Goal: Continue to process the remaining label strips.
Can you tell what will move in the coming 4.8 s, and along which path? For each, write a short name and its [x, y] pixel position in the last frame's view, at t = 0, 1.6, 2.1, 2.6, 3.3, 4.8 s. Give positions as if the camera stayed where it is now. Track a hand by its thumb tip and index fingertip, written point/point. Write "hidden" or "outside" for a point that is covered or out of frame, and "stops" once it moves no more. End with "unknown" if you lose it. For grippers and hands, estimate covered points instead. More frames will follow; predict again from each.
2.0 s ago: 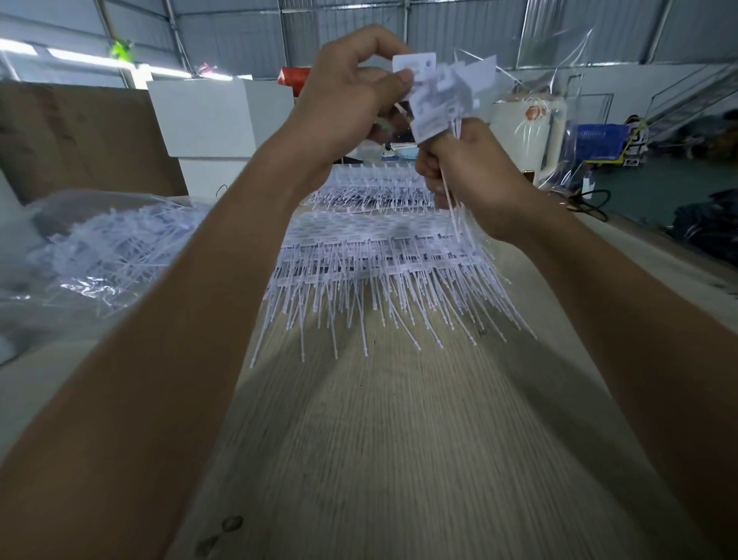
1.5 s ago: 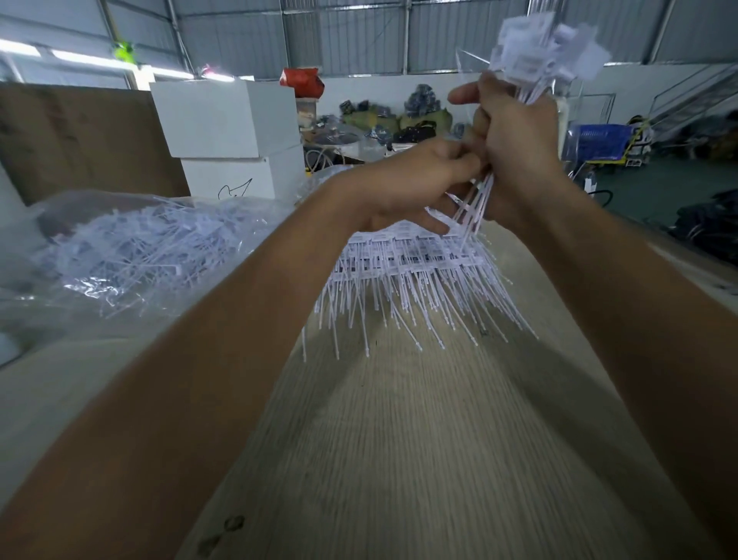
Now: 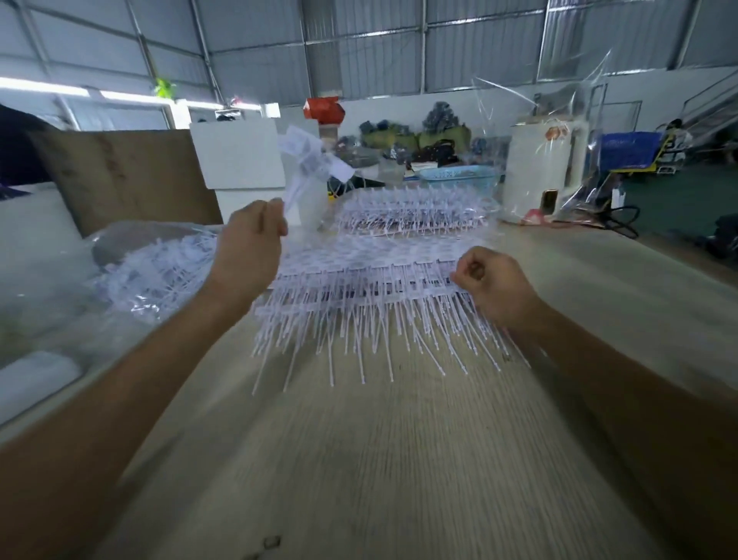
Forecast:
clear plastic bag of white label ties: [150, 275] hidden hidden [177, 249] stops
white strip of plastic label ties: [363, 298] [363, 298] [363, 298] [363, 298] [400, 291] [451, 140]
right hand: [453, 277]/[460, 279] [450, 287]/[451, 292] [454, 289]/[452, 294] [451, 284]/[447, 290] [491, 275]/[493, 271] [538, 113]/[516, 121]

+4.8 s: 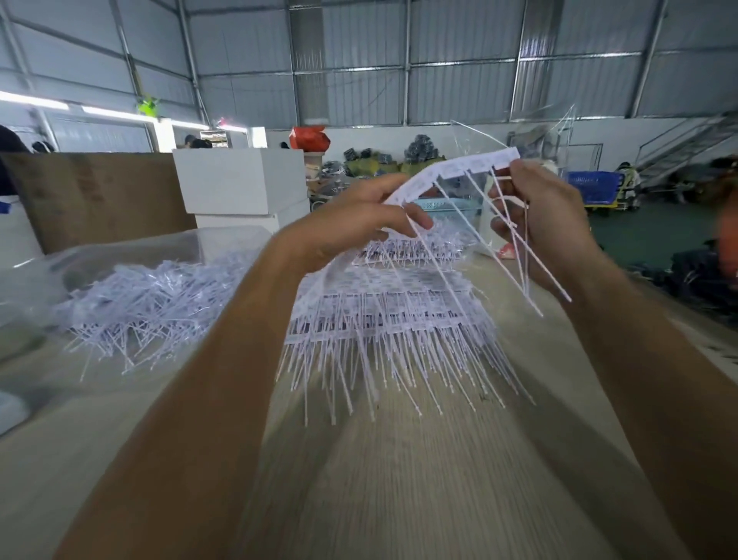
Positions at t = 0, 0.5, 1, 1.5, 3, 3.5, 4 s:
white strip of plastic label ties: [432, 185] [438, 186] [438, 195] [426, 168] [471, 183] [428, 179] [450, 145]
left hand: [414, 227]/[434, 191] [430, 171]/[426, 186] [431, 171]/[424, 200] [418, 155]/[413, 188] [473, 165]/[466, 189] [435, 164]/[436, 171] [438, 128]/[430, 117]
right hand: [513, 166]/[493, 171] [487, 173]/[473, 179] [450, 193]/[445, 194] [442, 167]/[444, 164] [479, 143]/[462, 133] [433, 151]/[427, 144] [450, 132]/[439, 142]

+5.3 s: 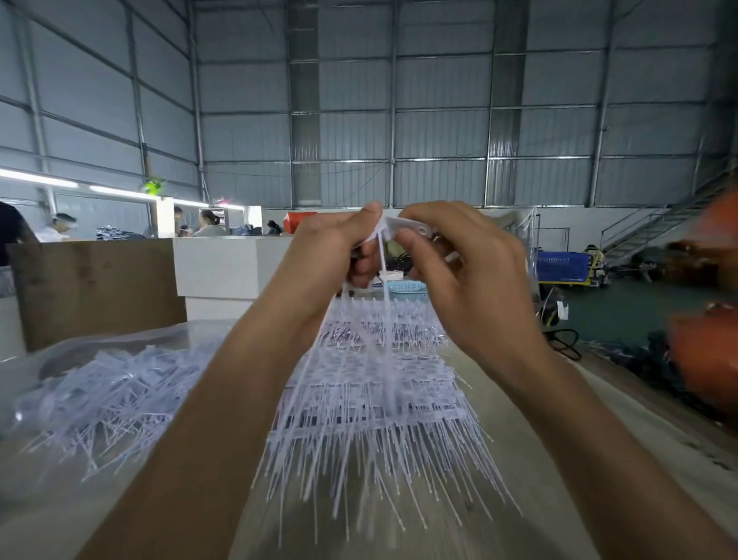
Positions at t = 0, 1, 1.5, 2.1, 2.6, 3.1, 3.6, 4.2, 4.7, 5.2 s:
white strip of plastic label ties: [390, 229] [435, 241] [412, 249] [426, 257] [415, 250] [400, 259] [419, 248] [414, 261] [419, 243] [405, 246]
left hand: [378, 206]/[373, 253] [430, 229]/[423, 263] [408, 257]/[402, 244] [407, 259]/[429, 265] [397, 240]/[400, 265] [395, 257]/[384, 283] [405, 244]/[412, 269] [387, 259]/[404, 258] [405, 219]/[387, 269] [394, 213]/[377, 268]
right hand: [407, 229]/[399, 215] [492, 222]/[480, 218] [422, 237]/[408, 236] [413, 261]/[413, 268] [413, 239]/[421, 289] [405, 255]/[406, 293] [442, 221]/[422, 269] [398, 267]/[403, 309] [421, 243]/[428, 280] [407, 242]/[421, 291]

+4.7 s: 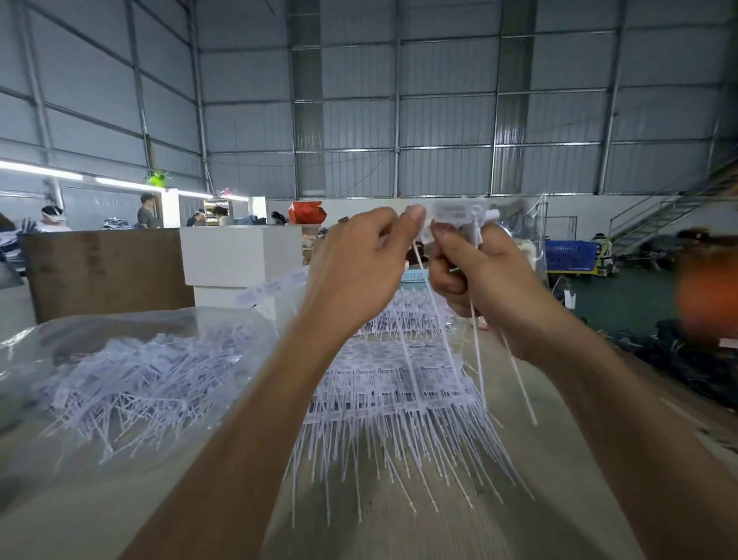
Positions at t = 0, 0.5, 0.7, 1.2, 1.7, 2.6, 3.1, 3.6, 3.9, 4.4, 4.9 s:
white strip of plastic label ties: [432, 225] [418, 228] [413, 234] [415, 249] [421, 241] [474, 239] [445, 225] [421, 235] [420, 242] [430, 259] [434, 249]
left hand: [418, 200]/[399, 252] [406, 195]/[389, 251] [406, 203]/[387, 252] [412, 221]/[391, 266] [409, 209]/[411, 263] [462, 236]/[451, 259] [433, 230]/[421, 232] [397, 223]/[381, 266] [414, 229]/[416, 271] [433, 238]/[428, 283] [424, 238]/[422, 260]
right hand: [433, 225]/[441, 263] [420, 223]/[435, 274] [411, 230]/[432, 279] [428, 269]/[425, 249] [423, 251]/[424, 237] [488, 202]/[472, 230] [432, 207]/[435, 253] [411, 230]/[408, 253] [419, 228]/[418, 232] [432, 233]/[431, 243] [447, 206]/[455, 253]

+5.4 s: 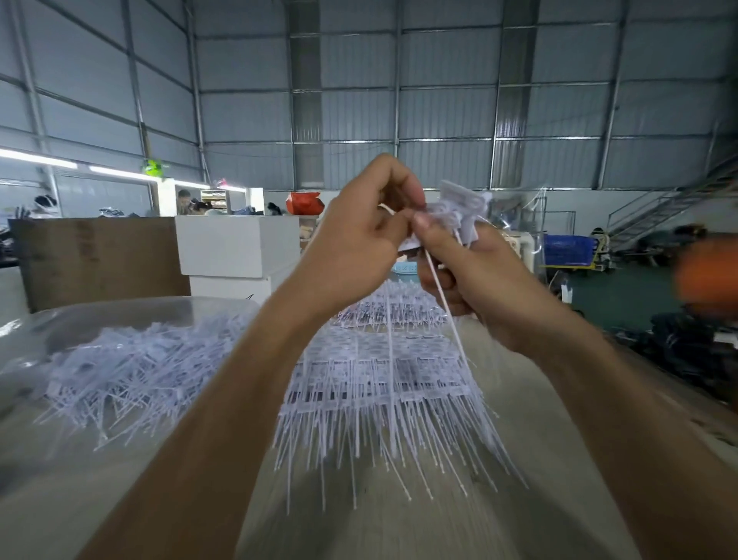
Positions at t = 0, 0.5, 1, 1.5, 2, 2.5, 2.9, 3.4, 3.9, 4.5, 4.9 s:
white strip of plastic label ties: [429, 229] [433, 216] [407, 219] [401, 221] [424, 218] [432, 224] [435, 218] [438, 216] [439, 206] [416, 220] [440, 194]
left hand: [405, 218]/[415, 206] [419, 190]/[403, 235] [400, 196]/[402, 200] [379, 218]/[394, 211] [411, 198]/[417, 185] [415, 209]/[434, 187] [419, 225]/[411, 198] [421, 214]/[429, 223] [417, 190]/[433, 198] [397, 199]/[414, 200] [427, 171]/[444, 151]
right hand: [413, 217]/[419, 254] [436, 197]/[445, 225] [400, 221]/[403, 228] [403, 234]/[404, 231] [413, 208]/[413, 240] [485, 177]/[477, 203] [437, 196]/[435, 201] [443, 197]/[445, 198] [448, 196]/[457, 208] [424, 227]/[428, 201] [502, 159]/[497, 170]

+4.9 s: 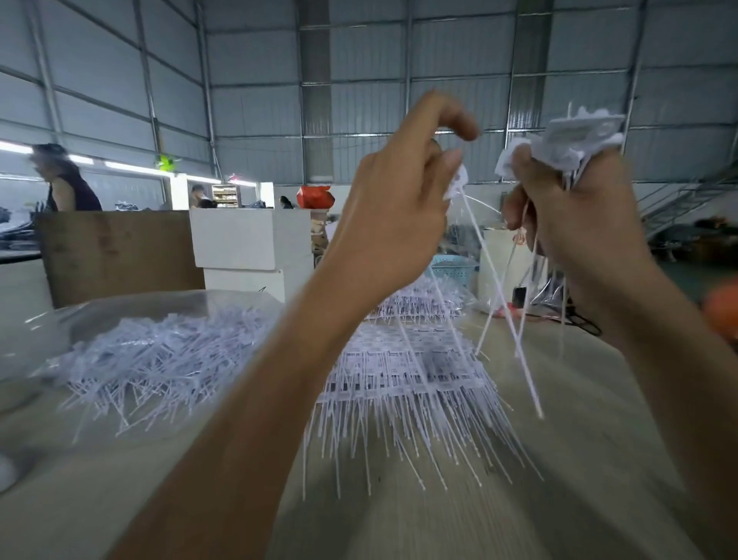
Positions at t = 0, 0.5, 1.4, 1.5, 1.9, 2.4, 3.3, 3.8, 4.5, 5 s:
white strip of plastic label ties: [458, 182] [444, 223] [439, 218] [437, 218] [430, 201] [423, 236] [423, 213] [416, 232] [435, 231] [422, 237]
left hand: [445, 158]/[463, 138] [424, 241]/[444, 190] [428, 210]/[435, 217] [426, 209]/[433, 216] [415, 211]/[425, 209] [398, 234]/[412, 229] [427, 233]/[435, 200] [413, 230]/[425, 214] [418, 216]/[424, 222] [401, 246]/[426, 241]
right hand: [522, 146]/[517, 158] [457, 223]/[464, 199] [450, 204]/[452, 185] [452, 197]/[455, 180] [436, 183]/[446, 184] [441, 247]/[437, 213] [473, 192]/[473, 205] [485, 167]/[485, 172] [443, 207]/[446, 197] [435, 241]/[415, 228]

